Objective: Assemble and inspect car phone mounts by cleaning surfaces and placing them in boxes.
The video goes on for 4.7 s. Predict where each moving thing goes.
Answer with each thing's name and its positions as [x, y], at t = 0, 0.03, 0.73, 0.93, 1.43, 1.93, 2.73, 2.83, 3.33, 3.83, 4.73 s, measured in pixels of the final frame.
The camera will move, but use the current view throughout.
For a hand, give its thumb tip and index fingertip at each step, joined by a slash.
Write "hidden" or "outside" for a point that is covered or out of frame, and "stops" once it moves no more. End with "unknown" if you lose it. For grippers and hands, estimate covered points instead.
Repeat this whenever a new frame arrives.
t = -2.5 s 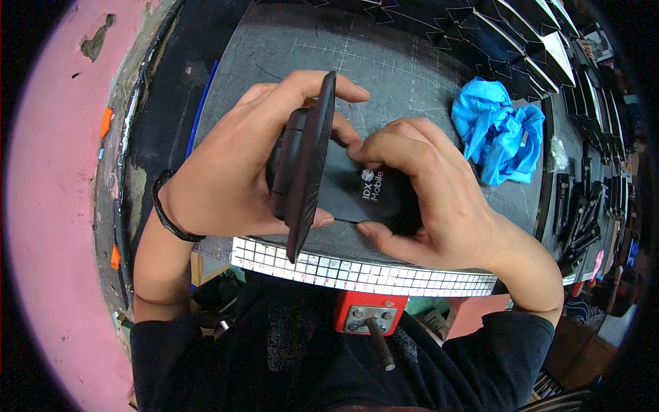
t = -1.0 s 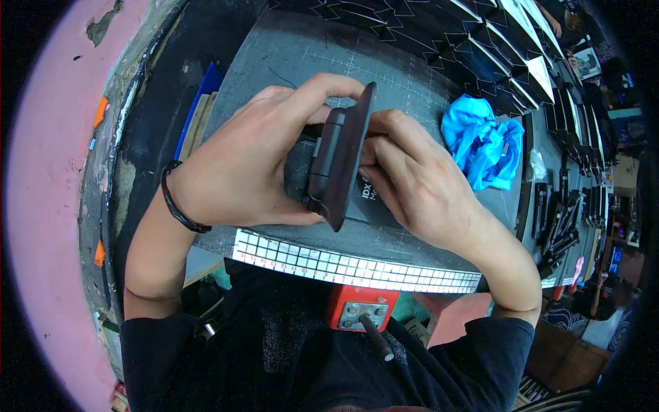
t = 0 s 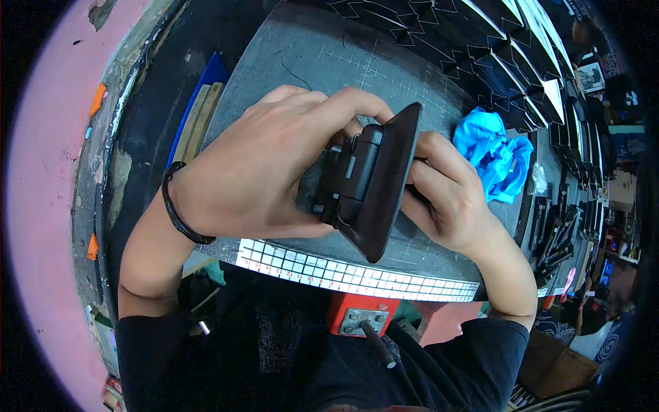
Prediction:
black folding phone stand: [360, 185] [360, 185] [363, 191] [360, 190] [360, 190] [362, 191] [363, 192] [361, 191] [367, 198] [357, 195] [344, 191]
left hand: [339, 226]/[358, 154] [339, 227]/[357, 155] [338, 227]/[360, 153] [338, 225]/[359, 154] [337, 223]/[360, 152] [338, 224]/[358, 153] [338, 223]/[354, 154] [338, 224]/[355, 153] [336, 223]/[357, 145] [335, 227]/[366, 139] [330, 221]/[368, 136]
right hand: [387, 196]/[390, 180] [386, 196]/[390, 180] [391, 207]/[394, 188] [392, 208]/[394, 188] [394, 213]/[397, 191] [396, 216]/[398, 194] [395, 220]/[400, 196] [397, 210]/[405, 177] [397, 209]/[404, 192] [401, 220]/[401, 203] [406, 234]/[407, 219]

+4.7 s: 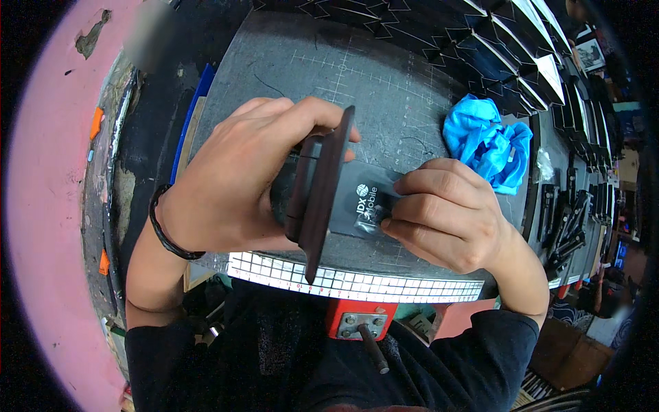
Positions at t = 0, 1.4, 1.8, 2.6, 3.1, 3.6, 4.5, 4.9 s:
black folding phone stand: [327, 196] [324, 178] [306, 178] [340, 185] [319, 184] [326, 186] [337, 190] [335, 186]
blue cloth: [487, 142] [487, 142] [487, 142] [477, 145] [393, 189] [391, 214] [410, 202] [412, 192]
small clear plastic film: [370, 214] [540, 159] hidden hidden hidden hidden hidden hidden
left hand: [318, 226]/[345, 139] [304, 217]/[334, 127] [314, 226]/[337, 134] [320, 226]/[344, 154] [316, 223]/[337, 156] stops
right hand: [398, 235]/[398, 220] [549, 163]/[565, 150] [373, 182]/[254, 138] [478, 161]/[490, 145] [389, 233]/[375, 194] [384, 216]/[367, 202] [384, 215]/[380, 199] [389, 207]/[399, 190]

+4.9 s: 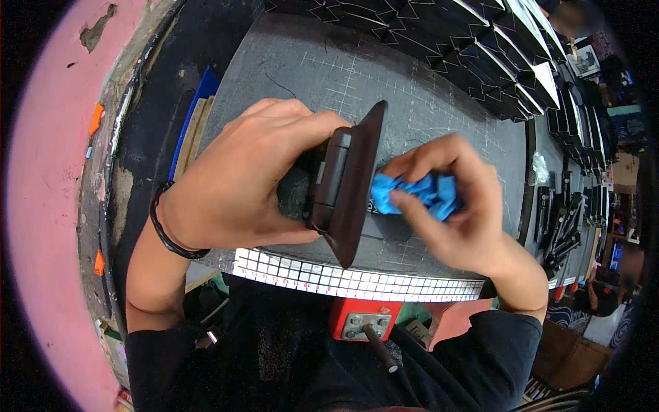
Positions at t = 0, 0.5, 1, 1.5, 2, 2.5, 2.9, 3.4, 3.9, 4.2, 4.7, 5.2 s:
black folding phone stand: [342, 187] [338, 187] [331, 184] [324, 176] [325, 177] [320, 173] [314, 172] [318, 171] [326, 172] [341, 180] [352, 191] [364, 206]
blue cloth: [417, 194] [461, 184] [412, 183] [463, 186] [411, 209] [404, 198] [409, 199] [398, 212] [468, 189] [463, 166] [476, 167] [476, 167]
left hand: [320, 229]/[342, 155] [319, 227]/[343, 153] [325, 228]/[344, 152] [322, 223]/[346, 151] [324, 225]/[346, 150] [321, 225]/[341, 148] [317, 222]/[347, 153] [320, 223]/[344, 151] [323, 223]/[349, 153] [321, 220]/[345, 147] [318, 225]/[352, 120] [308, 226]/[350, 137]
right hand: [394, 209]/[405, 191] [385, 206]/[387, 212] [393, 198]/[394, 169] [382, 229]/[371, 212] [398, 210]/[392, 190] [386, 198]/[382, 173] [390, 203]/[383, 190] [381, 214]/[372, 204] [384, 204]/[374, 190] [449, 135]/[440, 119] [414, 215]/[379, 146] [492, 170]/[502, 157]

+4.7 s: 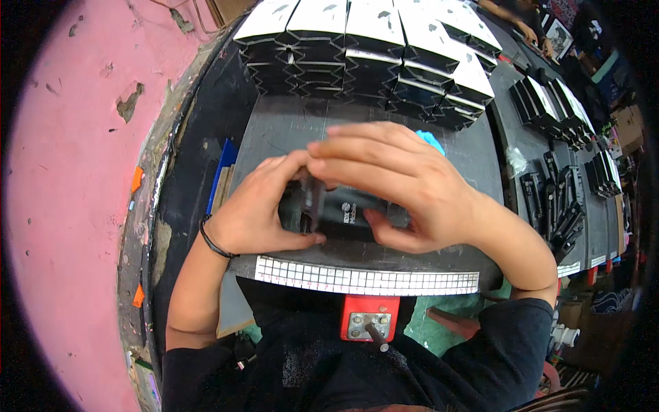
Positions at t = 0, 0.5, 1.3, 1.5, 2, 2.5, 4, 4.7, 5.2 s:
black folding phone stand: [329, 206] [343, 217] stops
white and black product box: [537, 97] [537, 97] [531, 92] [534, 89] [413, 109] [378, 135] [382, 141] [368, 132] [351, 105]
left hand: [317, 241]/[325, 162] [311, 244]/[326, 173] [314, 241]/[330, 174] [318, 239]/[328, 170] [374, 141]/[420, 41] [348, 153]/[387, 101] [343, 157]/[405, 111] [338, 142]/[400, 106] [340, 128]/[357, 56]
right hand: [372, 213]/[316, 164] [434, 169]/[439, 156] [536, 107]/[538, 99] [537, 107]/[545, 88] [435, 139]/[440, 50] [402, 170]/[425, 104] [422, 144]/[419, 102] [396, 172]/[388, 143] [390, 168]/[392, 134]

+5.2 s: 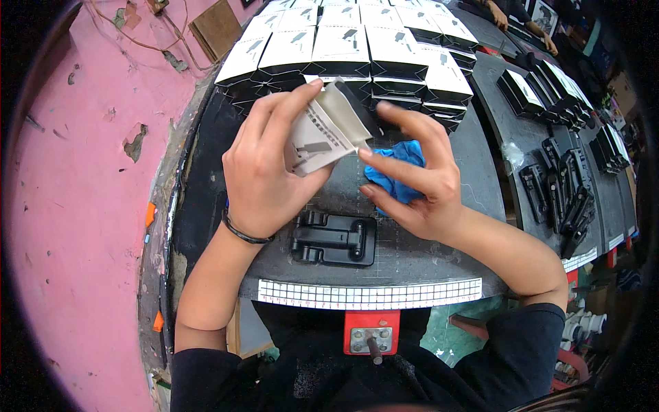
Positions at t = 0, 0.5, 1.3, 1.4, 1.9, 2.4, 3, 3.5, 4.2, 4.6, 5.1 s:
black folding phone stand: [334, 238] [328, 237] [432, 128] [433, 113] [421, 113] [416, 114] [391, 125] [390, 120] [387, 113] hidden hidden
white and black product box: [321, 132] [325, 122] [341, 152] [344, 150] [344, 155] [350, 155] [356, 145] [344, 137] [342, 135] [351, 142] [357, 155]
left hand: [320, 154]/[319, 84] [312, 143]/[327, 85] [334, 165]/[361, 101] [333, 167]/[355, 104] [337, 171]/[357, 106] [336, 179]/[369, 116] [356, 170]/[371, 118] [344, 163]/[320, 86] [342, 164]/[334, 98] [348, 168]/[354, 105] [360, 189]/[362, 115]
right hand: [373, 186]/[363, 154] [343, 261]/[331, 207] [416, 151]/[399, 112] [441, 124]/[414, 94] [428, 122]/[422, 98] [416, 129]/[420, 103] [396, 143]/[405, 102] [397, 141]/[402, 109] [394, 138]/[400, 105] [378, 163]/[377, 129] [408, 146]/[418, 93]

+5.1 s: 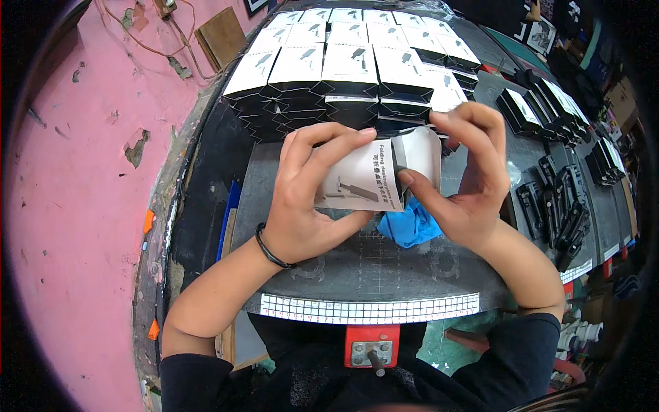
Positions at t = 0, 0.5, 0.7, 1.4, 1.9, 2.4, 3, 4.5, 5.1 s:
white and black product box: [366, 175] [362, 171] [357, 164] [353, 162] [352, 165] [385, 148] [462, 80] [445, 78] [445, 78]
left hand: [365, 207]/[371, 136] [368, 208]/[365, 130] [356, 194]/[353, 121] [358, 187]/[347, 117] [361, 191]/[346, 119] [386, 206]/[336, 113] [395, 248]/[404, 233] [222, 101]/[242, 90] [217, 101]/[240, 88]
right hand: [414, 167]/[428, 118] [415, 182]/[397, 131] [412, 164]/[403, 112] [382, 206]/[384, 131] [375, 189]/[375, 132] [406, 152]/[426, 103] [471, 71]/[471, 70] [460, 106]/[444, 105] [462, 104]/[456, 93]

